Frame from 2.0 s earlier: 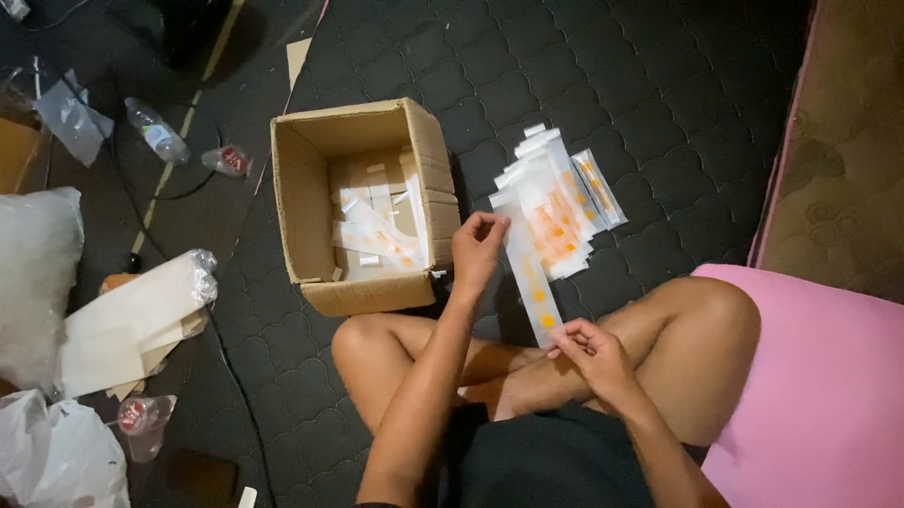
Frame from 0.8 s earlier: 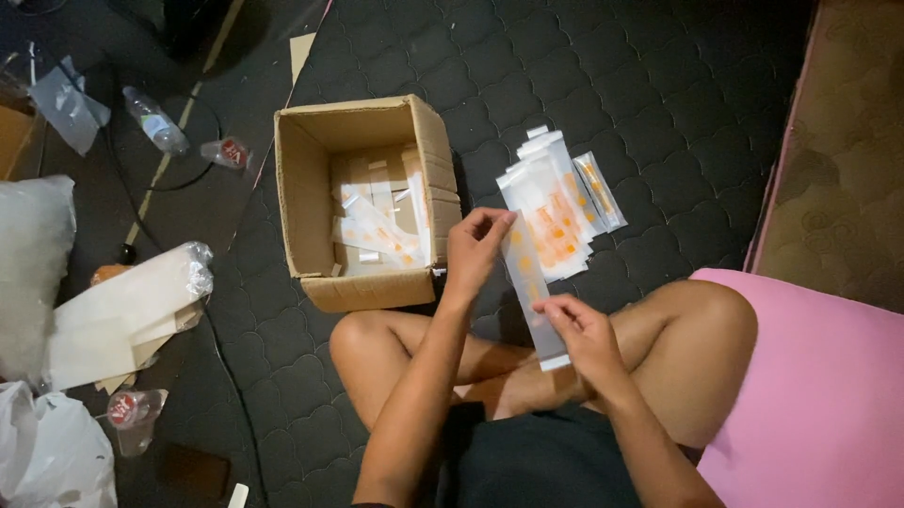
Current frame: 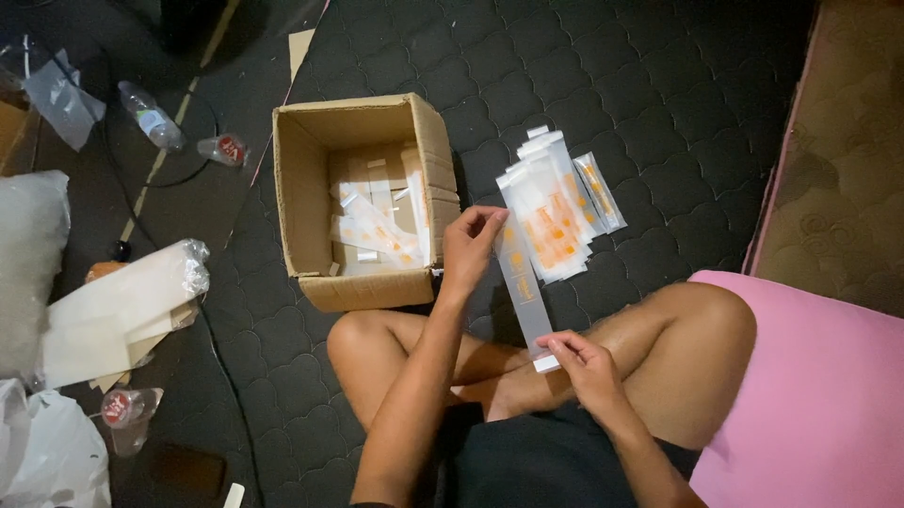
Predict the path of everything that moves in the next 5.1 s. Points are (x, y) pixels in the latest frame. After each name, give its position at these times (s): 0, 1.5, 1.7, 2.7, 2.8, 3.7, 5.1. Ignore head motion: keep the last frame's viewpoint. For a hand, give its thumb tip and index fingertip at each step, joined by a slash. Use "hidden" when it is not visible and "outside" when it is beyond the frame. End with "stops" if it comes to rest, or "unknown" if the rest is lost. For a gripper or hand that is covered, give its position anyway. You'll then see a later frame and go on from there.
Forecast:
translucent plastic sleeve with orange print: (524, 291) (529, 283) (522, 284) (534, 295) (532, 303) (534, 284) (552, 282)
left hand: (501, 214)/(508, 215) (453, 307)/(452, 307) (446, 306)/(444, 304) (515, 306)/(511, 283) (524, 286)/(514, 268) (520, 223)/(516, 227) (487, 267)/(487, 265)
right hand: (553, 343)/(537, 342) (565, 275)/(568, 273) (569, 270)/(576, 270) (537, 266)/(539, 255) (526, 275)/(529, 263) (556, 348)/(551, 342) (609, 304)/(607, 305)

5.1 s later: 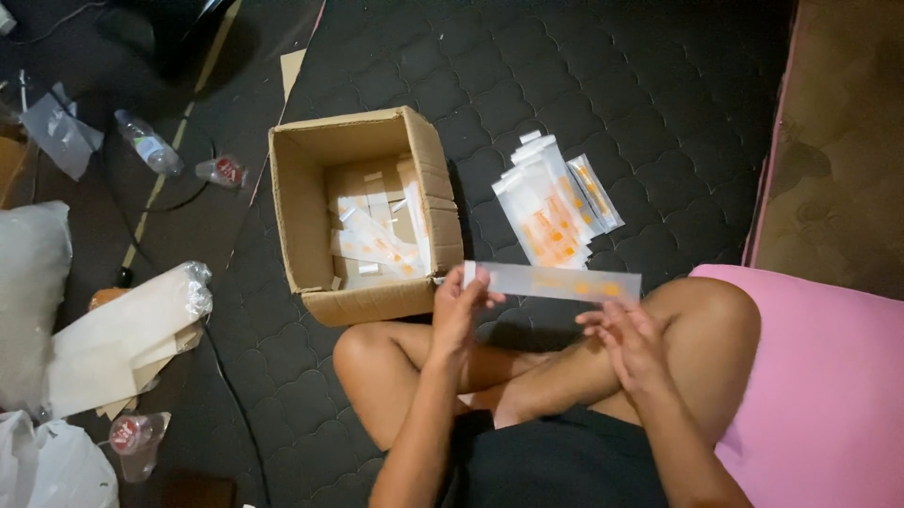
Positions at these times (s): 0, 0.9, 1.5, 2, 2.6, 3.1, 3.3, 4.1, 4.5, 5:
translucent plastic sleeve with orange print: (552, 284) (527, 291) (527, 285) (551, 299) (530, 316) (524, 296) (526, 292) (531, 300) (542, 276) (516, 257)
left hand: (487, 273)/(487, 270) (467, 315)/(465, 316) (466, 299)/(463, 301) (505, 352)/(507, 346) (520, 263)/(518, 259) (504, 222)/(502, 224) (512, 222)/(509, 223) (511, 231)/(511, 233) (523, 281)/(522, 272) (510, 215)/(506, 215)
right hand: (611, 302)/(609, 304) (584, 274)/(586, 271) (590, 271)/(592, 269) (583, 258)/(586, 254) (524, 291)/(526, 281) (548, 345)/(544, 332) (552, 349)/(549, 336) (555, 359)/(549, 354) (568, 259)/(544, 263) (548, 253)/(520, 259)

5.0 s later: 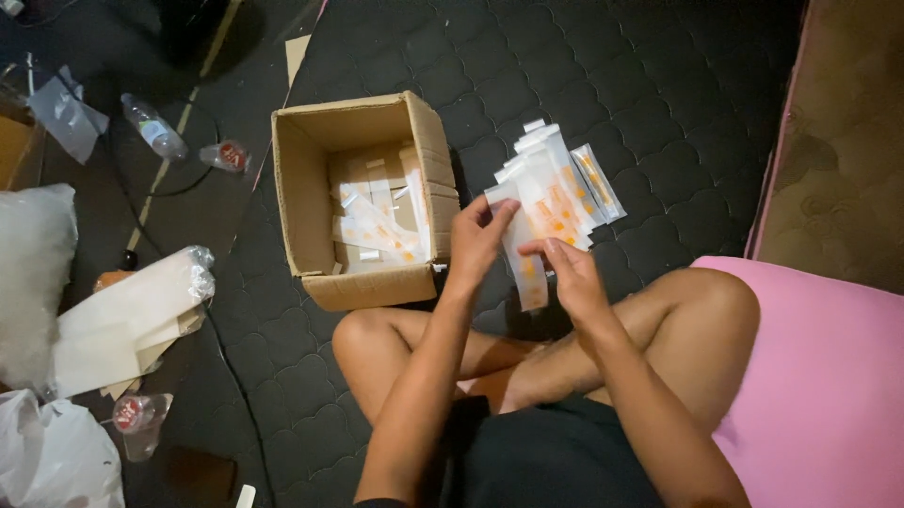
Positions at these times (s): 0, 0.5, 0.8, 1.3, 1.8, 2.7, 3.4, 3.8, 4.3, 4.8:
translucent plastic sleeve with orange print: (518, 246) (521, 245) (531, 245) (537, 212) (537, 221) (527, 219) stops
translucent plastic sleeve with orange print: (381, 230) (381, 230) (381, 230) (381, 230) (381, 230) (381, 230) (365, 233) (371, 229) (402, 256) (548, 289)
left hand: (513, 203)/(510, 204) (520, 182)/(515, 181) (527, 182)/(522, 181) (520, 159)/(514, 161) (528, 175)/(513, 164) (332, 201)/(330, 199) (335, 207)/(339, 199) (354, 229)/(355, 201) (364, 263)/(362, 262) (493, 302)/(491, 304)
right hand: (550, 241)/(522, 247) (572, 311)/(546, 316) (582, 310)/(555, 315) (574, 251)/(572, 256) (572, 249)/(576, 252) (386, 246)/(382, 239) (387, 231)/(389, 212) (375, 234)/(380, 231) (428, 258)/(435, 235) (496, 301)/(498, 299)

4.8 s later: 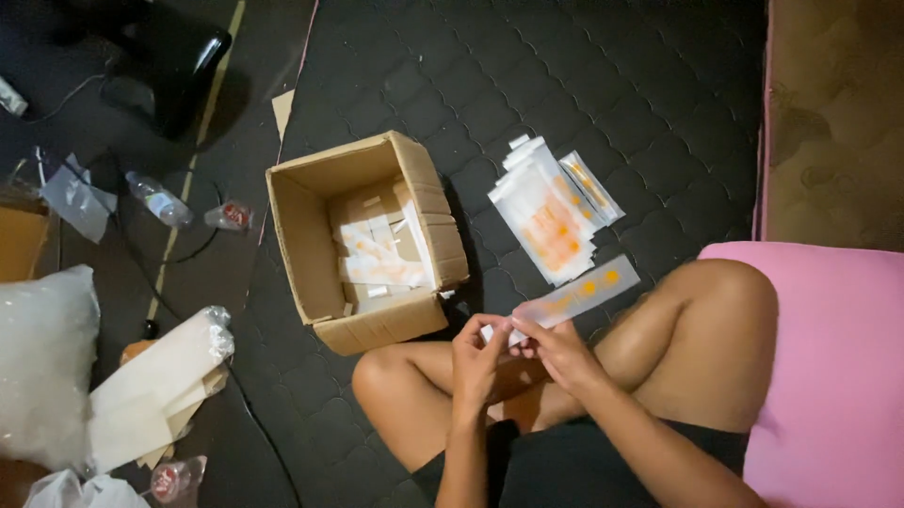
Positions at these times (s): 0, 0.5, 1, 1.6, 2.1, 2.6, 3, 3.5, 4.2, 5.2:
translucent plastic sleeve with orange print: (562, 301) (545, 303) (530, 302) (522, 296) (547, 294) (531, 304) (526, 297) (530, 300) (528, 293) (549, 292)
left hand: (509, 322)/(508, 324) (492, 322)/(490, 322) (478, 321)/(477, 320) (464, 315)/(462, 314) (510, 356)/(510, 346) (509, 255)/(509, 256) (497, 231)/(500, 232) (503, 235)/(504, 235) (484, 241)/(485, 241) (481, 332)/(475, 333)
right hand: (512, 320)/(514, 316) (573, 287)/(579, 288) (593, 273)/(594, 270) (579, 276)/(581, 266) (570, 250)/(570, 244) (525, 285)/(528, 261) (546, 340)/(547, 321) (556, 349)/(555, 336) (566, 336)/(565, 327) (538, 294)/(548, 297)

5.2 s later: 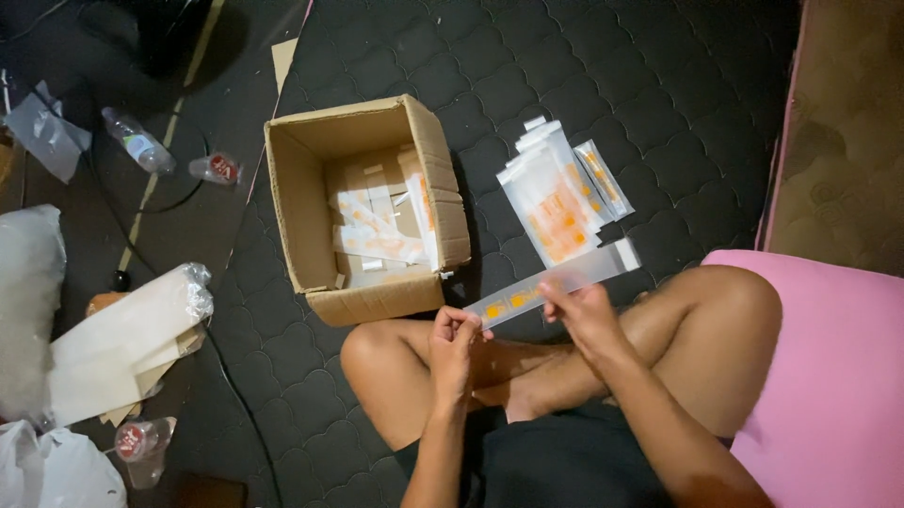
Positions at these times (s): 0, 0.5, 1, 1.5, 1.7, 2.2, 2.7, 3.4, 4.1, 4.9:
translucent plastic sleeve with orange print: (551, 284) (530, 284) (528, 281) (551, 285) (561, 294) (537, 297) (526, 279) (529, 274) (562, 295) (534, 288)
left hand: (477, 318)/(471, 319) (459, 313)/(455, 314) (456, 307)/(454, 308) (492, 337)/(496, 333) (526, 356)/(535, 330) (520, 259)/(516, 266) (504, 221)/(501, 229) (508, 213)/(506, 222) (538, 281)/(543, 269) (510, 220)/(509, 223)
right hand: (540, 285)/(549, 289) (577, 267)/(583, 263) (577, 265)/(581, 261) (582, 245)/(582, 233) (563, 253)/(564, 245) (533, 287)/(534, 273) (557, 339)/(554, 327) (556, 337)/(553, 324) (572, 282)/(563, 292) (564, 339)/(549, 342)

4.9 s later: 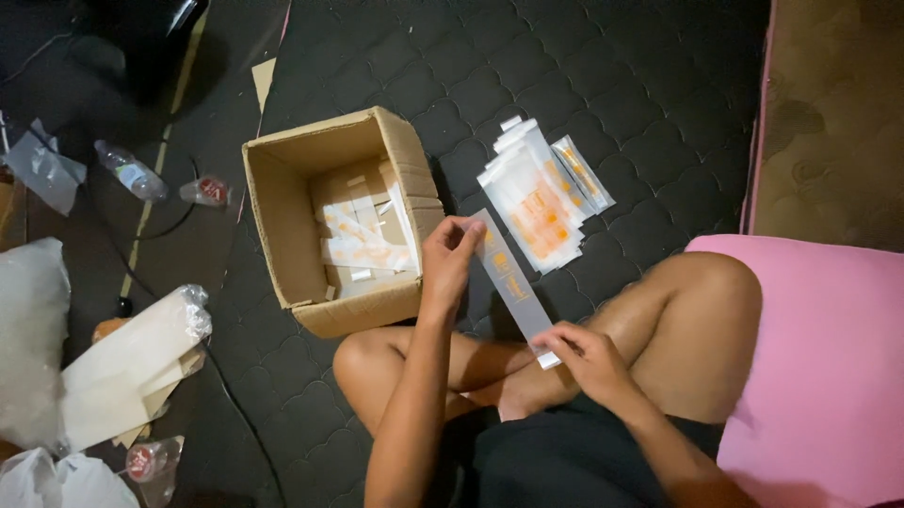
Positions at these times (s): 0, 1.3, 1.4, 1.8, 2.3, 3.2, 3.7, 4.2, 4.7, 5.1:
translucent plastic sleeve with orange print: (513, 288) (520, 283) (527, 274) (533, 275) (532, 277) (430, 294) (488, 234) (544, 242) (494, 259) (486, 267)
left hand: (483, 223)/(483, 226) (468, 233)/(469, 232) (463, 238)/(463, 236) (484, 275)/(483, 274) (478, 296)/(473, 295) (370, 347)/(367, 347) (418, 285)/(421, 284) (518, 252)/(506, 229) (454, 200)/(457, 209) (461, 200)/(462, 207)
right hand: (546, 336)/(532, 341) (557, 338)/(559, 332) (573, 318)/(592, 297) (526, 290)/(524, 287) (526, 272)/(532, 277) (499, 242)/(509, 226) (539, 185)/(542, 177) (532, 197)/(532, 199) (494, 268)/(491, 265) (503, 317)/(503, 319)

